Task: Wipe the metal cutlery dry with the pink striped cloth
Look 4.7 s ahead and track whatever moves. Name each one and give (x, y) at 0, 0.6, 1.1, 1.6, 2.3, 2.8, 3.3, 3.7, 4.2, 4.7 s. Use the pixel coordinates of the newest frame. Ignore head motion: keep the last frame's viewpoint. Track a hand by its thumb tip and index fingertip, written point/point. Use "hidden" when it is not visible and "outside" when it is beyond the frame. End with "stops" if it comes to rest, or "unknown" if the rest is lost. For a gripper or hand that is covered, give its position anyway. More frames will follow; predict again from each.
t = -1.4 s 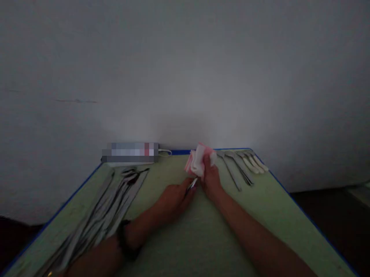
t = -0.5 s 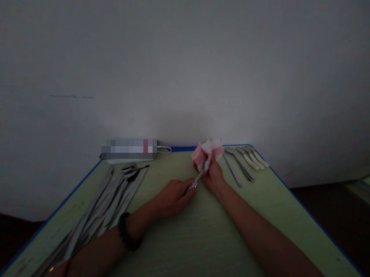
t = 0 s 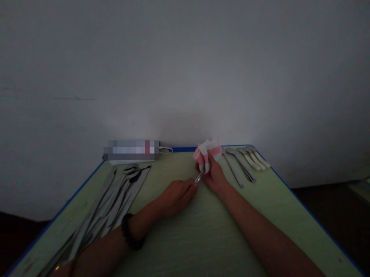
left hand: (198, 186)/(193, 197) (201, 191)/(195, 198) (197, 195)/(194, 200) (197, 194)/(194, 199) (197, 194)/(194, 200) (195, 196)/(195, 200) (195, 196)/(196, 200) (196, 196)/(195, 201) (196, 193)/(194, 201) (197, 197)/(194, 201)

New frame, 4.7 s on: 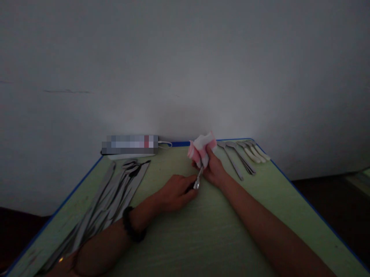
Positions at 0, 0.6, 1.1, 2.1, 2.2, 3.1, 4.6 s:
pink and white striped cloth: (202, 148) (205, 148) (199, 154) (197, 157) (197, 157) (205, 148) (206, 151)
right hand: (207, 145)/(199, 148) (213, 144)/(203, 145) (200, 155)/(202, 148) (203, 152)/(199, 151) (200, 155)/(197, 151) (213, 144)/(205, 147) (209, 145)/(204, 153)

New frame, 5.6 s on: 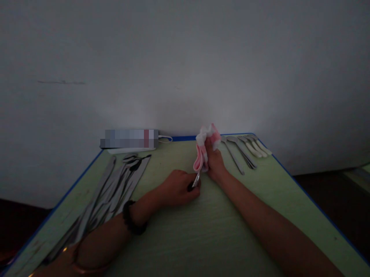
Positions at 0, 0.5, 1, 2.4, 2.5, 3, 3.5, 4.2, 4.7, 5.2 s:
round-bowled metal spoon: (199, 173) (198, 171) (197, 171) (196, 164) (197, 164) (195, 167) (198, 166) (195, 164) (193, 169) (195, 166)
left hand: (197, 188)/(195, 191) (196, 189)/(197, 191) (197, 188)/(197, 190) (198, 171)/(200, 178) (199, 171)/(200, 179) (198, 175)/(190, 188) (198, 175)/(190, 187) (195, 172)/(189, 185) (195, 173)/(187, 188) (195, 168)/(188, 184)
right hand: (208, 140)/(204, 152) (204, 144)/(198, 147) (200, 148)/(198, 146) (207, 140)/(202, 146) (212, 139)/(205, 144) (203, 145)/(201, 146) (209, 140)/(205, 142) (208, 141)/(204, 144) (205, 143)/(201, 149) (212, 141)/(203, 150)

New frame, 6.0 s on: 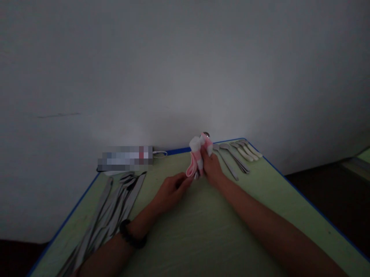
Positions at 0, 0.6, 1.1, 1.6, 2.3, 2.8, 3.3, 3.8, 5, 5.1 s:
pink and white striped cloth: (198, 155) (203, 182) (195, 182) (201, 187) (215, 185) (211, 187) (211, 179) (211, 173) (185, 155) (186, 156)
round-bowled metal spoon: (198, 161) (193, 169) (188, 176) (190, 178) (195, 172) (195, 173) (188, 165) (172, 166) (186, 176) (187, 176)
left hand: (191, 180)/(189, 188) (185, 172)/(187, 179) (180, 169)/(184, 175) (180, 170)/(184, 172) (178, 168)/(182, 173) (182, 169)/(186, 174) (181, 167)/(185, 165) (175, 165)/(180, 170) (190, 178)/(190, 192) (191, 179)/(190, 193)
right hand: (201, 148)/(197, 159) (201, 179)/(200, 172) (191, 173)/(196, 177) (191, 177)/(198, 182) (204, 175)/(212, 180) (197, 177)/(207, 183) (203, 167)/(213, 173) (203, 162)/(211, 169) (186, 157)/(188, 149) (186, 158)/(187, 154)

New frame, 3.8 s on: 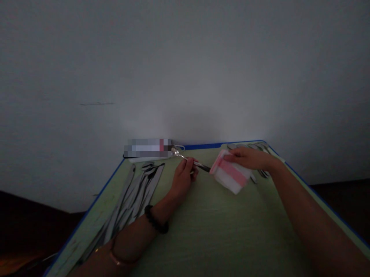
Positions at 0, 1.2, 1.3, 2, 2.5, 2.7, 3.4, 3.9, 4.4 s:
pink and white striped cloth: (230, 172) (205, 151) (206, 152) (204, 156) (207, 160) (207, 159) (216, 153) (218, 153) (218, 150)
round-bowled metal spoon: (191, 160) (204, 171) (205, 171) (203, 176) (204, 178) (205, 177) (201, 169) (197, 165) (202, 168)
left hand: (194, 159)/(198, 164) (208, 174)/(207, 187) (209, 175)/(207, 188) (206, 171)/(206, 184) (207, 174)/(207, 187) (208, 173)/(207, 186) (203, 167)/(205, 177) (199, 164)/(201, 173) (205, 169)/(205, 181)
right hand: (223, 160)/(229, 168) (206, 152)/(207, 145) (206, 153)/(206, 150) (208, 151)/(206, 158) (206, 162)/(204, 162) (207, 159)/(205, 159) (224, 145)/(216, 141) (218, 150)/(216, 149) (222, 149)/(219, 148)

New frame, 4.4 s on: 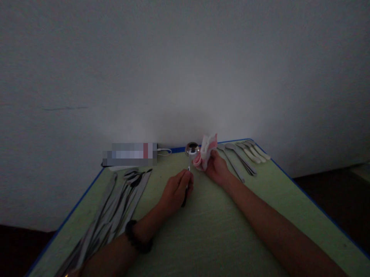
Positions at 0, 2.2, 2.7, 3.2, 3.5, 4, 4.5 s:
pink and white striped cloth: (206, 152) (205, 159) (202, 154) (199, 154) (205, 153) (195, 159) (201, 155)
round-bowled metal spoon: (188, 172) (193, 177) (202, 177) (200, 175) (201, 175) (193, 177) (198, 179)
left hand: (191, 173)/(192, 186) (195, 178)/(194, 191) (200, 185)/(196, 195) (201, 186)/(194, 194) (202, 189)/(192, 200) (196, 179)/(197, 188) (200, 188)/(197, 195)
right hand: (210, 150)/(207, 149) (205, 146)/(198, 153) (206, 148)/(200, 149) (201, 152)/(199, 152) (213, 147)/(203, 154) (196, 157)/(194, 154) (205, 150)/(203, 160)

